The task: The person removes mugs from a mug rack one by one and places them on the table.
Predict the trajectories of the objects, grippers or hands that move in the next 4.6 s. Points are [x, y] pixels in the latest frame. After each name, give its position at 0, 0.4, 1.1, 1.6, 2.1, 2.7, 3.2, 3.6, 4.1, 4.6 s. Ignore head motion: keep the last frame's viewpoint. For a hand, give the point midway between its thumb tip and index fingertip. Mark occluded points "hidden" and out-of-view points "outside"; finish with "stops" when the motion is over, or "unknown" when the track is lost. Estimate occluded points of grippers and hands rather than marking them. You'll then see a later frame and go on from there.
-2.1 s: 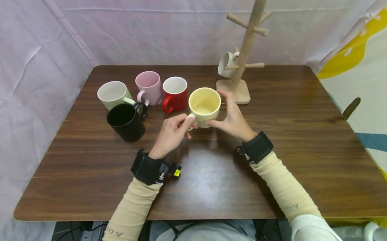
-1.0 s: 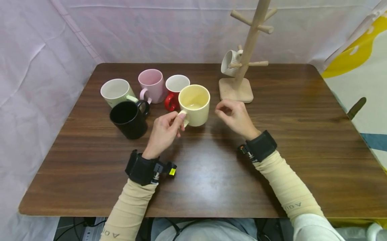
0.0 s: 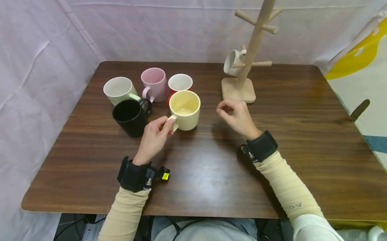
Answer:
yellow mug: [185, 110] [180, 114] [171, 115] [168, 115] [164, 113] stops
left hand: [173, 125] [167, 128] [160, 129] [157, 128] [155, 126] [153, 122] [160, 120] [182, 113] [202, 112] [202, 113]
right hand: [217, 110] [216, 110] [216, 109] [215, 108] [213, 109] [214, 108] [217, 108] [223, 105] [227, 105] [227, 105]

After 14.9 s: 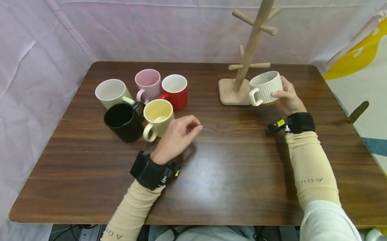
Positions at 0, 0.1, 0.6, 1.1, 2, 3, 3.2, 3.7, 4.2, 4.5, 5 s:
white ribbed mug: [267, 88] [265, 89] [257, 91] [246, 95] [235, 99] [222, 105] [221, 105] [219, 107] [216, 109] [214, 111] [212, 112]
left hand: [200, 128] [200, 128] [200, 128] [199, 128] [197, 122] [197, 117] [199, 117] [203, 119] [203, 123] [203, 124] [203, 128]
right hand: [269, 85] [267, 86] [259, 88] [247, 94] [236, 96] [225, 103] [223, 104] [222, 105] [218, 107] [215, 109] [213, 111]

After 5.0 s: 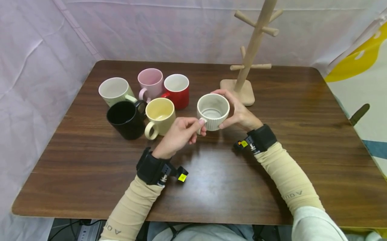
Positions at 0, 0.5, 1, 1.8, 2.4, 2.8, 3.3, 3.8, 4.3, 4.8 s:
white ribbed mug: [213, 112] [210, 111] [206, 110] [199, 108] [197, 110] [194, 109] [195, 112] stops
left hand: [204, 127] [200, 127] [197, 125] [193, 123] [192, 124] [190, 123] [190, 124] [191, 126] [189, 126] [185, 122]
right hand: [214, 111] [220, 101] [237, 94] [230, 104] [227, 104] [225, 104] [223, 103] [222, 105] stops

